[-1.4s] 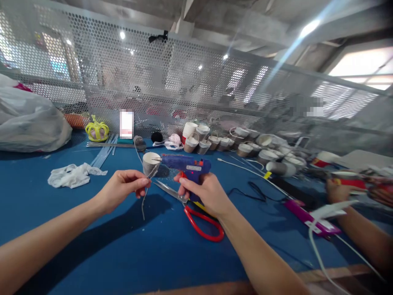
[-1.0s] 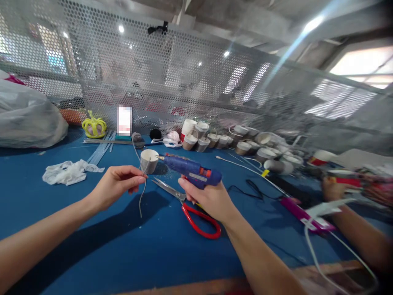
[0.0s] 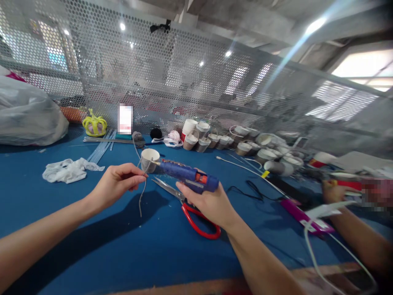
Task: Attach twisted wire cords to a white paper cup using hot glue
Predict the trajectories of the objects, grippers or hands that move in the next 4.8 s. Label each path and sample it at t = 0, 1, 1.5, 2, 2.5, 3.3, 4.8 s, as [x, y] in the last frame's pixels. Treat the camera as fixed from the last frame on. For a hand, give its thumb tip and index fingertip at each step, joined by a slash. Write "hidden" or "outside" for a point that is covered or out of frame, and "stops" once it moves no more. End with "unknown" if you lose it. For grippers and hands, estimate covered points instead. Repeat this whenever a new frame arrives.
blue hot glue gun: [187, 175] [188, 174] [193, 174] [194, 172] [194, 171] [194, 177] [188, 179]
gray twisted wire cord: [149, 166] [149, 166] [149, 166] [148, 165] [148, 165] [134, 148] [133, 148]
left hand: [145, 178]/[145, 180] [146, 178]/[145, 180] [146, 178]/[146, 180] [142, 170]/[144, 172] [141, 169]/[142, 171] [131, 161]/[132, 159] [131, 162]/[132, 159]

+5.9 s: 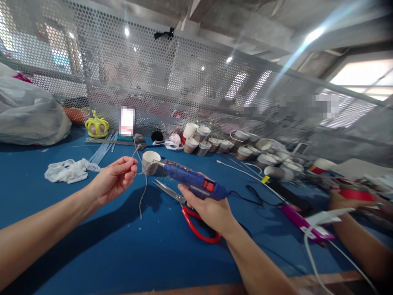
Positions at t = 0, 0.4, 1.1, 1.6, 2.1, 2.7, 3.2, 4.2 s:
blue hot glue gun: [195, 181] [192, 182] [197, 180] [191, 182] [190, 182] [197, 179] [191, 175] [186, 175]
gray twisted wire cord: [136, 151] [136, 151] [136, 151] [136, 151] [136, 151] [140, 154] [144, 164] [144, 160]
left hand: [134, 165]/[134, 162] [133, 164]/[135, 162] [133, 164]/[135, 163] [133, 163]/[135, 162] [133, 163]/[134, 162] [136, 163]/[137, 164] [141, 167]/[139, 170] [140, 165]/[137, 168]
right hand: [180, 186]/[184, 189] [177, 188]/[182, 189] [180, 184]/[184, 190] [178, 190]/[183, 192] [177, 190]/[183, 192] [182, 188]/[185, 196] [181, 185]/[190, 197] [178, 185]/[179, 189]

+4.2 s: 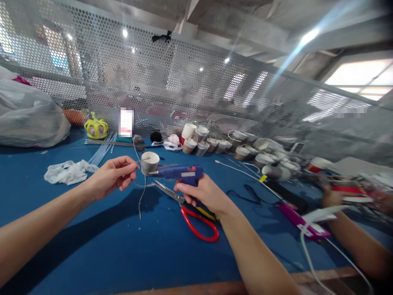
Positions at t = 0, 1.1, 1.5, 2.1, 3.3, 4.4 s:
blue hot glue gun: [184, 175] [192, 168] [196, 167] stops
white paper cup wrapped in gray yarn: [150, 163] [150, 163] [150, 163] [150, 163] [150, 163] [153, 184]
gray twisted wire cord: [143, 161] [161, 142] [163, 144] [156, 146] [156, 148] [160, 155]
left hand: [139, 166]/[136, 169] [157, 144]/[157, 147] [160, 145]/[161, 146] [154, 145]/[151, 148] [151, 149]/[150, 151] [146, 192]/[159, 170]
right hand: [176, 185]/[177, 189] [187, 160]/[193, 165] [162, 149]/[162, 149] [159, 148]/[159, 150] [159, 153]/[158, 154] [171, 165]/[162, 155]

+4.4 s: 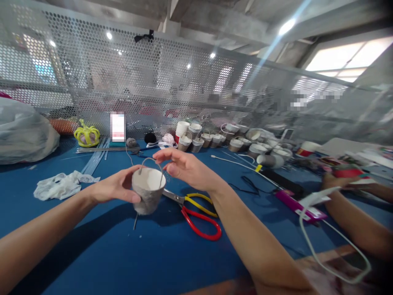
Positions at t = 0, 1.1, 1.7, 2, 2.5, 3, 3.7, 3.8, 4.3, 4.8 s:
white paper cup wrapped in gray yarn: [148, 190] [161, 216] [161, 215] [161, 213] [159, 215] [158, 214] [159, 212] [160, 212] [160, 214] [160, 209]
gray twisted wire cord: [152, 160] [176, 189] [178, 191] [170, 195] [166, 199] [165, 203] [162, 203] [162, 204] [160, 205] [161, 202]
left hand: [141, 200]/[153, 174] [143, 241]/[170, 210] [145, 244]/[174, 198] [149, 237]/[170, 200] [147, 233]/[161, 191] [158, 230]/[157, 220] [158, 226]/[161, 227] [158, 225]/[161, 227] [157, 225]/[160, 230] [153, 222]/[158, 227]
right hand: [164, 169]/[154, 159] [165, 181]/[162, 185] [166, 186]/[162, 186] [164, 185]/[160, 187] [164, 194]/[155, 189] [170, 216]/[167, 217] [166, 213]/[169, 219] [167, 203]/[168, 206] [160, 195]/[155, 195] [162, 190]/[156, 191]

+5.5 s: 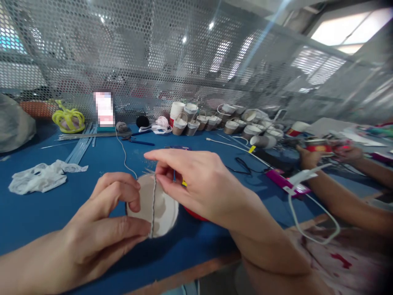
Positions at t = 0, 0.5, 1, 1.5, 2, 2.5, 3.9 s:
white paper cup wrapped in gray yarn: [153, 206] [153, 201] [150, 195] [150, 193] [143, 182] [140, 165] [137, 164]
gray twisted wire cord: [154, 202] [152, 198] [148, 191] [150, 189] [143, 197] [123, 140] [129, 148]
left hand: [136, 225]/[150, 229] [137, 222]/[149, 229] [136, 212]/[147, 220] [134, 206]/[142, 215] [127, 198]/[128, 212] [124, 173]/[128, 173] [109, 178]/[105, 165]
right hand: [159, 173]/[143, 162] [157, 171]/[144, 161] [155, 169]/[140, 157] [152, 186]/[147, 168] [180, 133]/[182, 155] [134, 194]/[133, 143] [128, 191]/[129, 144]

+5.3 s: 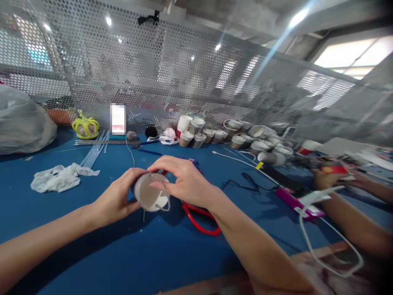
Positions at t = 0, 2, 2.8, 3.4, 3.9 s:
white paper cup wrapped in gray yarn: [152, 192] [192, 147] stops
red and white paper cup: hidden [186, 123] [177, 115] [168, 108] [137, 196]
left hand: [144, 198]/[151, 174] [141, 185]/[141, 170] [140, 184]/[144, 171] [137, 173]/[134, 172] [142, 196]/[137, 194]
right hand: [153, 184]/[148, 173] [194, 126]/[195, 126] unknown

